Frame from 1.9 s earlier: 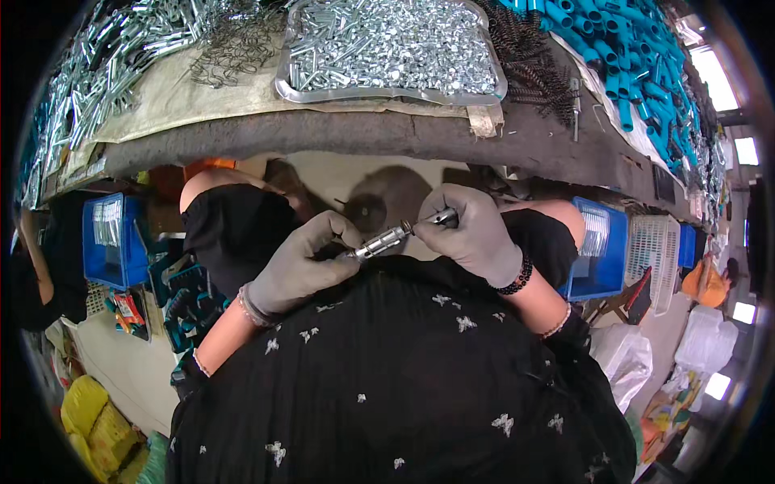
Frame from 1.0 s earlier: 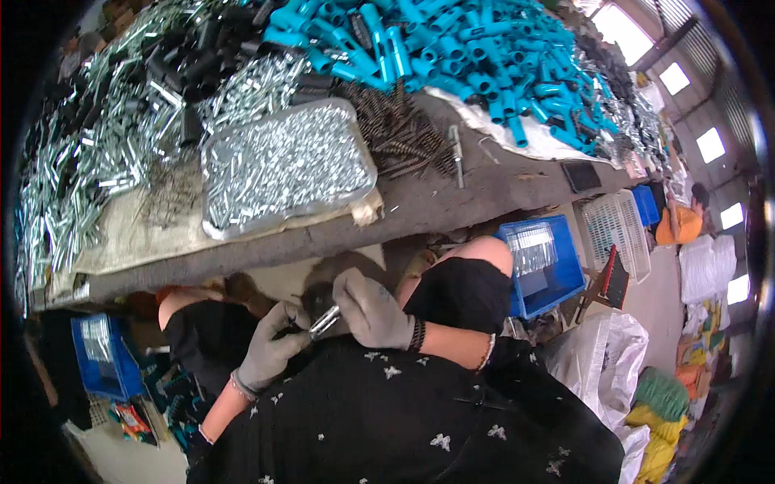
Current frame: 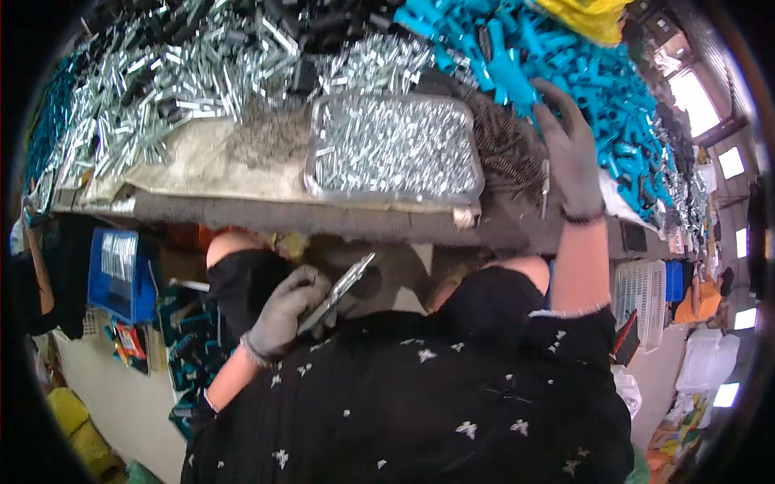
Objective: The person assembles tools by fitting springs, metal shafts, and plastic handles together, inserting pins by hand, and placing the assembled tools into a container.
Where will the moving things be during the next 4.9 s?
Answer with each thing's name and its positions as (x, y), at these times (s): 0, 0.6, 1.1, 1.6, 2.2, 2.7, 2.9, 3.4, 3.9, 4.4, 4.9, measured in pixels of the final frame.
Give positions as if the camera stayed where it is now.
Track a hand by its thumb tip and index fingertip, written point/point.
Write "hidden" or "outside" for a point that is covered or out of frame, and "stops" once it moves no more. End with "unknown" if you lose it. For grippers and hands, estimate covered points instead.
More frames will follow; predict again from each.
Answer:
steel barrel and shaft assembly: (327, 305) (352, 323) (342, 326) hidden hidden hidden hidden hidden (325, 315) (339, 311) (334, 315)
teal slotted plastic tube: hidden (436, 286) (396, 308) (363, 304) (346, 282) (347, 289) (342, 292) (357, 286) (352, 243) (356, 235) (359, 239)
left hand: (319, 292)/(325, 291) (352, 309)/(358, 308) (355, 295)/(361, 300) (356, 320)/(363, 295) (342, 302)/(350, 295) (349, 311)/(356, 291) (352, 306)/(355, 289) (354, 316)/(360, 287) (336, 258)/(348, 229) (352, 259)/(352, 220) (360, 276)/(355, 237)
right hand: (533, 111)/(533, 90) (452, 273)/(448, 267) (406, 304)/(405, 293) (365, 304)/(368, 287) (394, 137)/(385, 126) (361, 282)/(365, 274) (358, 289)/(357, 283) (355, 297)/(355, 268) (417, 161)/(416, 150) (369, 259)/(368, 247) (369, 261)/(372, 249)

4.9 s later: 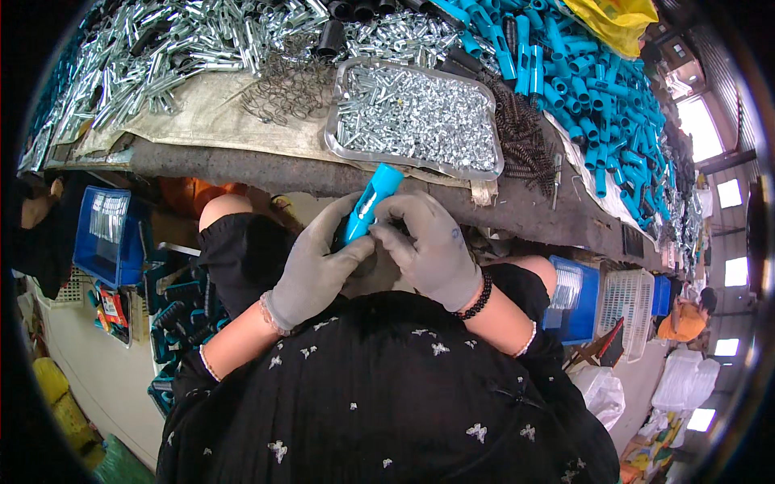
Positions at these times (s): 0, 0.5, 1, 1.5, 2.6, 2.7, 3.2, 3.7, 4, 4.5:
steel barrel and shaft assembly: (338, 286) (333, 290) (329, 294) (329, 293) (321, 302) (321, 306) (325, 311) (321, 312) (335, 284) (308, 278)
teal slotted plastic tube: (369, 207) (374, 212) (345, 221) (346, 220) (333, 220) (332, 221) (348, 239) (350, 250) (321, 200) (272, 207)
black ribbed grip sleeve: (466, 59) (466, 59) (466, 59) (466, 59) (466, 59) (466, 59) (466, 59) (466, 59) (466, 59) (472, 92)
left hand: (367, 246)/(362, 206) (370, 250)/(361, 202) (336, 217)/(356, 224) (335, 216)/(353, 219) (303, 207)/(359, 213) (300, 207)/(357, 216) (311, 223)/(374, 256) (311, 238)/(376, 259) (299, 200)/(348, 216) (252, 199)/(286, 199)
right hand: (380, 230)/(384, 216) (381, 234)/(386, 220) (435, 125)/(437, 119) (413, 141)/(414, 130) (410, 196)/(406, 181) (377, 225)/(376, 213) (363, 244)/(368, 216) (357, 269)/(365, 230) (348, 241)/(350, 246) (407, 62)/(412, 57)

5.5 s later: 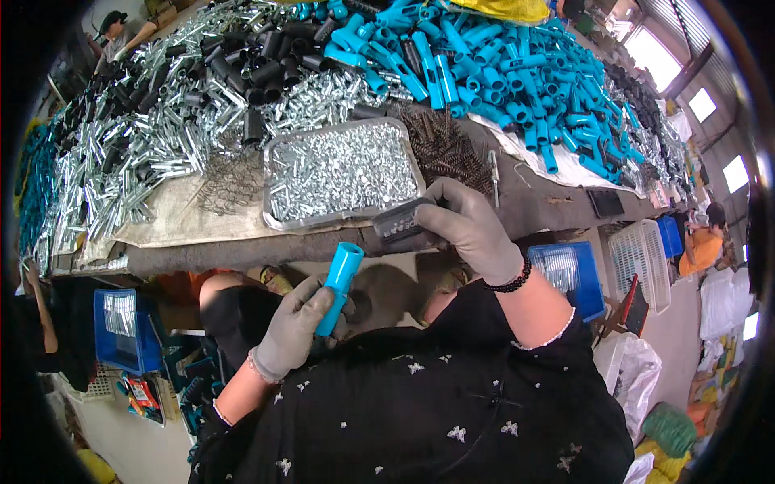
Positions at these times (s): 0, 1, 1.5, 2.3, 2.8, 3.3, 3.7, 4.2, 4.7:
teal slotted plastic tube: (337, 288) (359, 321) (357, 314) (374, 310) (369, 315) (323, 308) (328, 309) (331, 313) (327, 328)
black ribbed grip sleeve: (403, 220) (386, 310) (362, 283) (386, 307) (378, 311) (331, 302) (337, 299) (345, 300) (348, 313)
dark coil spring: hidden hidden hidden (434, 288) (411, 294) (349, 274) (360, 271) (372, 274) hidden
teal pistol-grip handle: hidden hidden hidden hidden hidden hidden (547, 131) (433, 238) (405, 280)
left hand: (329, 289)/(346, 293) (373, 322)/(371, 320) (362, 294)/(377, 291) (400, 322)/(392, 301) (389, 328)/(384, 303) (336, 312)/(336, 295) (340, 306)/(344, 295) (354, 313)/(347, 294) (355, 330)/(341, 305)
right hand: (416, 216)/(418, 209) (385, 326)/(381, 292) (462, 188)/(455, 167) (450, 282)/(446, 273) (458, 235)/(451, 211) (496, 119)/(510, 118) (573, 143)/(560, 144) (474, 259)/(479, 232) (443, 310)/(433, 292)

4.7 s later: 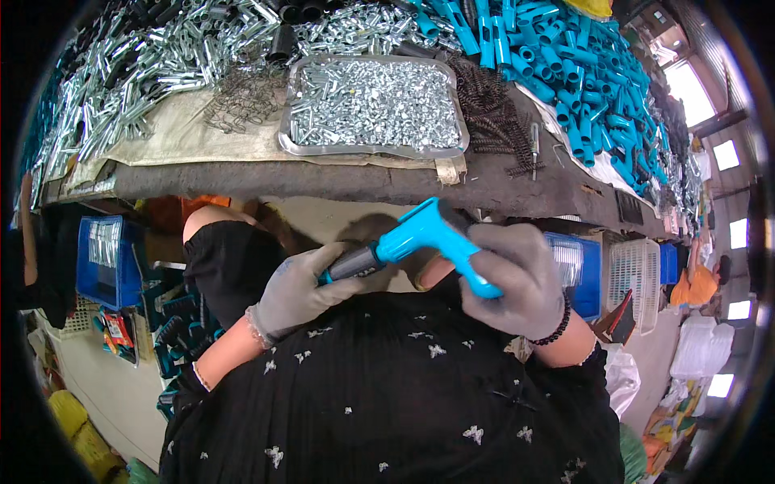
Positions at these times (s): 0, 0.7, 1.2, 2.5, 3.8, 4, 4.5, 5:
steel barrel and shaft assembly: hidden hidden hidden hidden (274, 258) (313, 250) (338, 278) (338, 296)
teal slotted plastic tube: (329, 277) (321, 312) (334, 306) (309, 280) (231, 269) (259, 257) (280, 282) (281, 303)
black ribbed grip sleeve: (352, 264) (351, 301) (356, 296) (323, 259) (195, 282) (216, 264) (235, 284) (234, 310)
teal pistol-grip handle: (438, 235) (431, 257) (430, 283) (374, 234) (160, 281) (174, 264) (189, 281) (183, 309)
short steel nozzle: hidden hidden hidden hidden (471, 28) (400, 220) (385, 284) (375, 293)
left hand: (362, 284)/(349, 253) (358, 328)/(342, 282) (365, 320)/(354, 287) (346, 273)/(346, 254) (210, 265)/(242, 243) (244, 262)/(275, 231) (316, 290)/(328, 271) (331, 309)/(340, 303)
right hand: (471, 277)/(475, 254) (438, 301)/(446, 233) (473, 309)/(452, 251) (469, 289)/(403, 260) (470, 36)/(463, 24) (392, 244)/(382, 208) (376, 292)/(377, 274) (373, 293)/(372, 275)

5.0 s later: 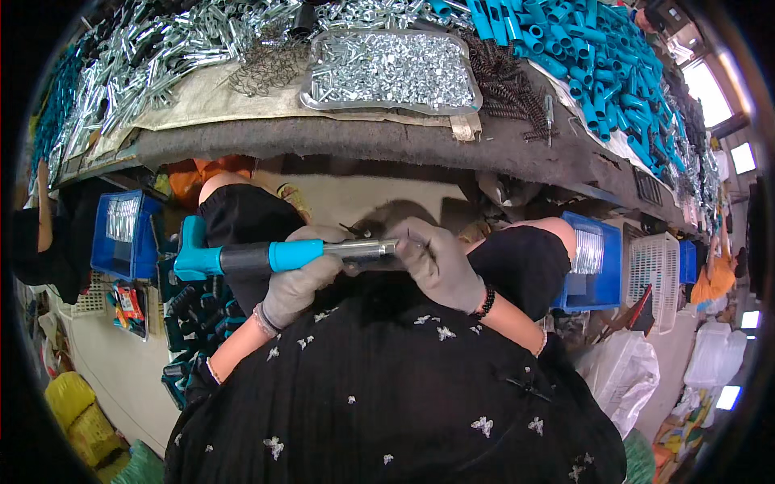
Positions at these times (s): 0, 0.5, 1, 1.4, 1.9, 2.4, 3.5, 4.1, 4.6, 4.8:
steel barrel and shaft assembly: (351, 250) (348, 243) (347, 244) (346, 240) (374, 233) (379, 225) hidden hidden hidden hidden
teal slotted plastic tube: (293, 255) (292, 250) (289, 244) (289, 245) (328, 226) (402, 222) hidden hidden hidden hidden
black ribbed grip sleeve: (245, 259) (245, 255) (242, 243) (244, 248) (280, 222) (418, 220) hidden hidden hidden hidden
teal pistol-grip handle: (193, 254) (195, 252) (195, 235) (196, 243) (197, 206) (459, 220) hidden hidden hidden hidden
short steel nozzle: (390, 248) (397, 239) (395, 243) (394, 238) (399, 235) hidden hidden hidden hidden hidden
left hand: (343, 262)/(353, 259) (333, 253)/(343, 237) (324, 247)/(334, 227) (323, 246)/(330, 224) (357, 235)/(361, 219) (346, 203)/(347, 189) (383, 237)/(380, 220) (330, 230)/(330, 213) (339, 231)/(342, 214) (368, 205)/(371, 188)
right hand: (388, 247)/(387, 231) (392, 241)/(387, 201) (390, 251)/(385, 219) (381, 260)/(390, 218) (398, 235)/(406, 228) (444, 217)/(449, 207) (379, 230)/(383, 232) (375, 232)/(382, 233) (369, 226)/(371, 226) (378, 222)/(382, 221)

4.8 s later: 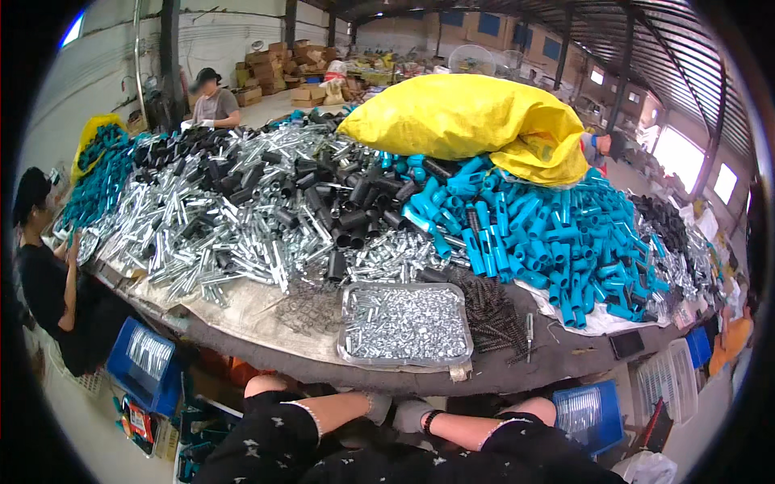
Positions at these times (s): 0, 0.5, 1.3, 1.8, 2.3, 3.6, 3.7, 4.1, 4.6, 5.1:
teal pistol-grip handle: hidden hidden hidden (437, 414) (294, 464) hidden hidden hidden hidden hidden
shiny steel tube: hidden hidden hidden hidden hidden hidden hidden hidden (290, 219) (390, 412)
left hand: (379, 401)/(382, 387) (394, 417)/(405, 406) (405, 444)/(411, 434) (376, 432)/(381, 408) (297, 480)/(292, 439) (212, 466)/(214, 464) (239, 407)/(246, 398) (283, 245)/(270, 241) (302, 227)/(289, 240) (381, 440)/(376, 413)
right hand: (389, 420)/(393, 419) (383, 411)/(385, 412) (387, 428)/(392, 426) (448, 436)/(450, 416) (312, 479)/(282, 444) (404, 445)/(400, 426) (418, 445)/(415, 429) (417, 432)/(414, 415) (419, 424)/(415, 408) (410, 411)/(406, 393)

